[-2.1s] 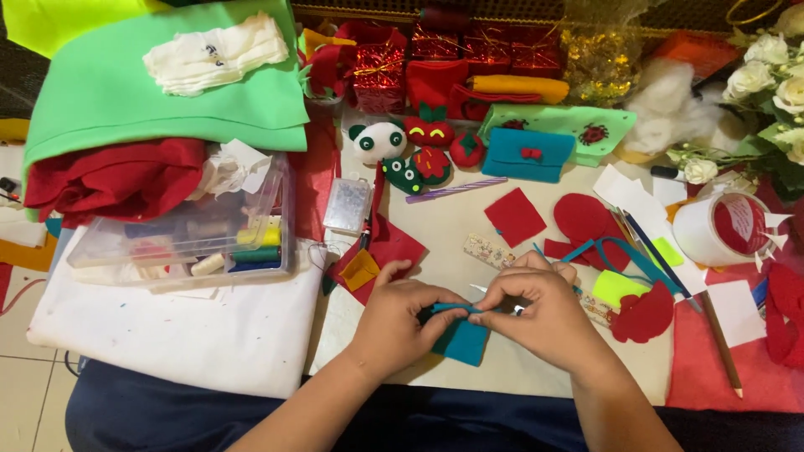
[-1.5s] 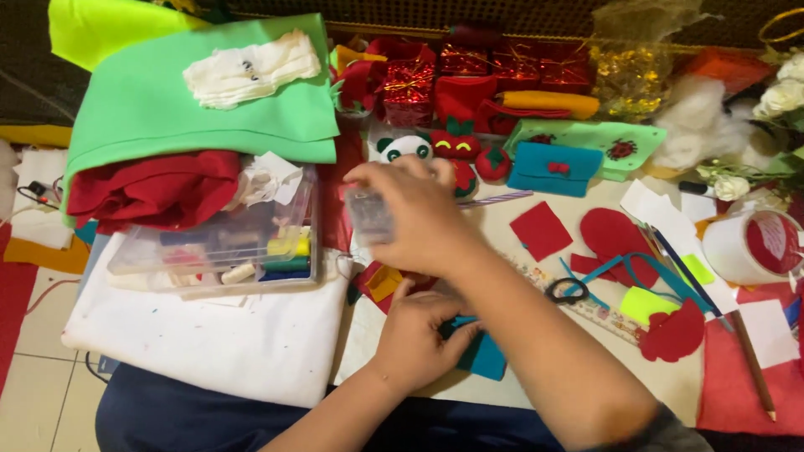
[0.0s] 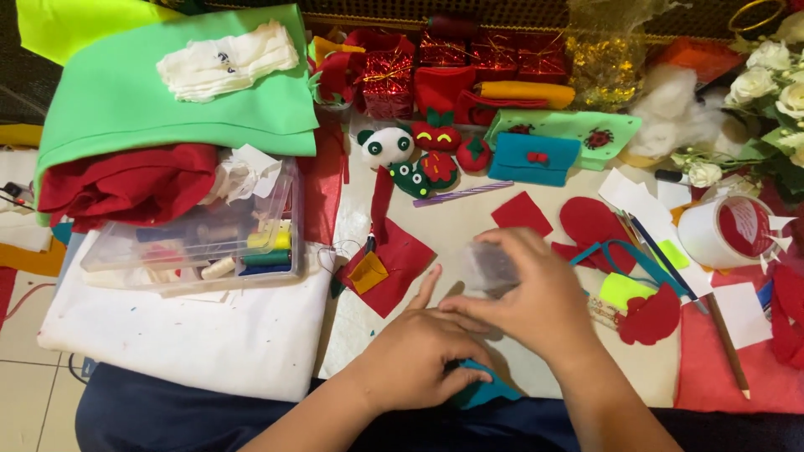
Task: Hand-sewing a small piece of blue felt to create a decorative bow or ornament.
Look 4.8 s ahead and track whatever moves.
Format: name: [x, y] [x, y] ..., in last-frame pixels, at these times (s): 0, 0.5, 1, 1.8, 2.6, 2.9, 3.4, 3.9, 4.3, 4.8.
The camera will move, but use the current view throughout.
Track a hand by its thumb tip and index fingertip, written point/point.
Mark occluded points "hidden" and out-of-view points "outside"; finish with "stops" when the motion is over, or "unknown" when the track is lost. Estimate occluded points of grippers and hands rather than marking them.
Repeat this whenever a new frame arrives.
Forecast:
teal felt piece: [481, 384] [470, 376] [457, 375] [458, 376] [470, 386] [475, 384] [486, 370] [484, 365] [486, 369] [481, 358]
small clear pin box: [491, 266] [444, 266] [441, 269] [444, 270] [465, 271] stops
left hand: [476, 379]/[485, 373] [470, 364]/[473, 359] [458, 362]/[459, 357] [457, 363]/[457, 359] [470, 371]/[473, 369] [474, 369]/[475, 368] [479, 350]/[480, 349] [473, 334]/[472, 333] [476, 344]/[475, 341] [471, 344]/[471, 337]
right hand: [446, 310]/[480, 247] [450, 288]/[453, 244] [447, 282]/[455, 259] [439, 293]/[428, 272] [492, 259]/[466, 237] [479, 271]/[473, 236] [494, 279]/[492, 264] [529, 361]/[537, 346] [527, 359]/[544, 345] [507, 360]/[527, 357]

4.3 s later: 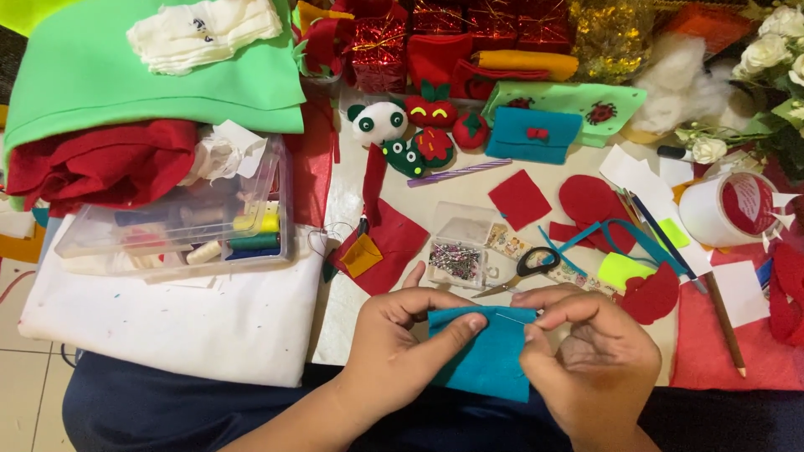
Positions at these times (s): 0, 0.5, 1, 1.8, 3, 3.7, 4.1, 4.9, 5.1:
sewing pin: [510, 319] [502, 322] [509, 324] [501, 308] [507, 306] [504, 332] [497, 335] [496, 323] [494, 316]
left hand: [473, 328]/[472, 325] [468, 328]/[469, 321] [473, 334]/[474, 328] [476, 331]/[470, 324] [481, 335]/[476, 326] [480, 347]/[463, 332] [478, 346]/[462, 339] [465, 316]/[474, 316] [463, 312]/[468, 311]
right hand: [525, 343]/[544, 329] [506, 344]/[526, 341] [512, 349]/[539, 351] [512, 322]/[514, 312] [512, 318]/[517, 321] [512, 351]/[525, 340] [506, 355]/[519, 339] [516, 334]/[523, 327] [512, 331]/[523, 323]

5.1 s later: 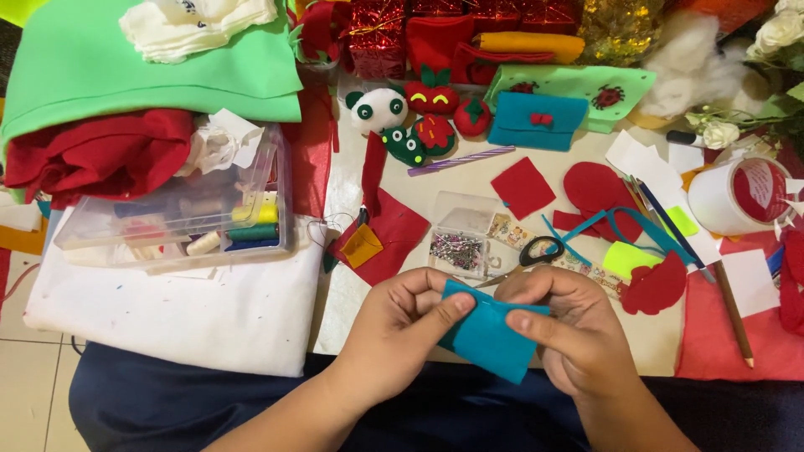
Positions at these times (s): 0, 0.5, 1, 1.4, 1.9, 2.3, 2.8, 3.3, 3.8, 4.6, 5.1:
teal felt piece: [490, 331] [473, 307] [485, 317] [496, 327] [487, 325] [476, 337] [475, 336] [484, 339] [481, 316] [508, 314] [505, 316]
sewing pin: [495, 308] [500, 307] [505, 307] [509, 306] [500, 310] [496, 311] [496, 315] [501, 315] [495, 291] hidden hidden
left hand: [462, 304]/[467, 303] [461, 301]/[462, 288] [465, 305]/[470, 297] [473, 316]/[477, 301] [468, 318]/[471, 300] [465, 319]/[468, 302] [470, 322]/[468, 302] [471, 322]/[473, 305] [457, 307]/[436, 235] [475, 363]/[490, 316] [473, 356]/[467, 332]
right hand: [513, 323]/[525, 315] [503, 315]/[512, 301] [518, 320]/[521, 308] [526, 315]/[536, 308] [518, 331]/[528, 320] [510, 327]/[521, 312] [509, 329]/[522, 318] [515, 326]/[528, 285] [507, 349]/[534, 275] [549, 291]/[534, 286] [554, 287]/[536, 279]

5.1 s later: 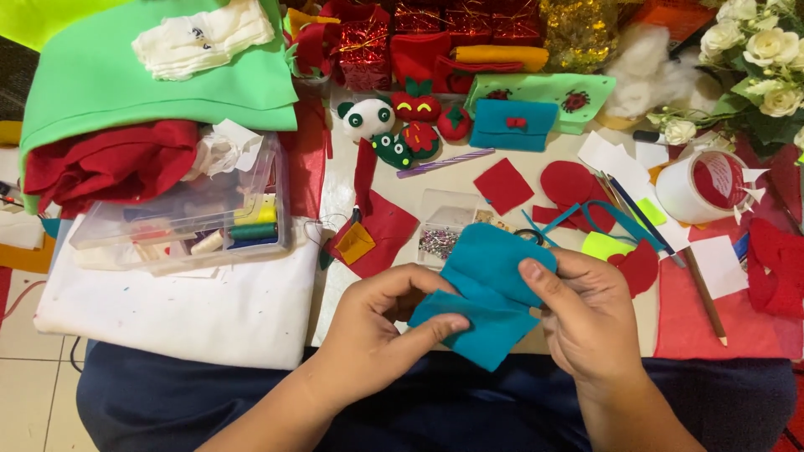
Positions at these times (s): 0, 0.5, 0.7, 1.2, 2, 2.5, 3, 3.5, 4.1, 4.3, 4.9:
teal felt piece: [487, 296] [470, 287] [466, 280] [460, 301] [464, 320] [473, 331] [475, 328] [470, 337] [477, 325] [489, 327] [503, 435]
left hand: [458, 331]/[453, 308] [446, 305]/[410, 222] [439, 298]/[410, 221] [432, 305]/[411, 225] [456, 318]/[427, 234] [455, 313]/[457, 295] [425, 332]/[409, 279] [389, 257]/[386, 210] [452, 313]/[431, 222] [448, 326]/[447, 317] outside
right hand: [531, 270]/[516, 265] [496, 304]/[501, 232] [513, 279]/[500, 233] [516, 304]/[522, 229] [475, 327]/[483, 284] [480, 336]/[469, 306] [486, 335]/[470, 291] [487, 340]/[473, 298] [485, 338]/[482, 271] [504, 334]/[508, 253] [557, 412]/[559, 319]

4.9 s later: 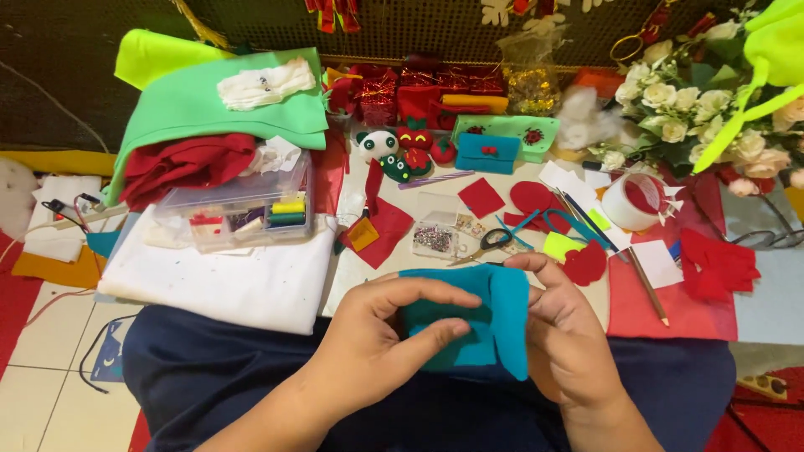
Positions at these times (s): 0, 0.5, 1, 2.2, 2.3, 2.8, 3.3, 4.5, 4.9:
teal felt piece: [470, 321] [501, 383] [576, 432] [549, 440] [543, 443] [535, 423] outside outside outside
sewing pin: hidden hidden hidden hidden hidden [563, 394] [598, 449] hidden hidden
left hand: [458, 333]/[468, 311] [495, 415]/[518, 372] outside/[562, 435] [494, 422]/[449, 282] [489, 415]/[434, 270] [483, 398]/[451, 294] outside/[521, 365] outside outside
right hand: [509, 316]/[511, 260] [589, 368]/[557, 333] [644, 420]/[657, 432] outside/[675, 424] outside/[709, 394] [572, 437]/[656, 335] outside/[657, 349] outside outside

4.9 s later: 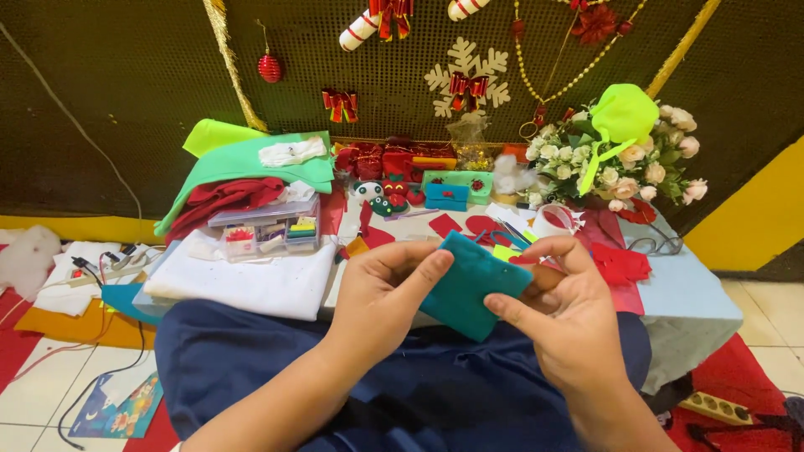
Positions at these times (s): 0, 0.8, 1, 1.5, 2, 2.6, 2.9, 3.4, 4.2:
teal felt piece: [474, 285] [476, 269] [481, 265] [477, 270] [459, 271] [481, 308] [484, 335] [484, 347] [475, 345]
left hand: [441, 263]/[451, 252] [419, 262]/[439, 277] [383, 246]/[383, 201] [319, 220]/[348, 218] [437, 277]/[453, 286] [452, 306]/[465, 302] [454, 320]/[463, 326] [460, 334]/[472, 328] [472, 364]/[479, 308]
right hand: [497, 308]/[531, 257] [502, 292]/[528, 272] [510, 292]/[537, 275] [506, 294]/[530, 276] [485, 299]/[531, 274] [513, 314]/[537, 290] [515, 336]/[496, 268] [499, 343]/[500, 331] [499, 346]/[503, 335]

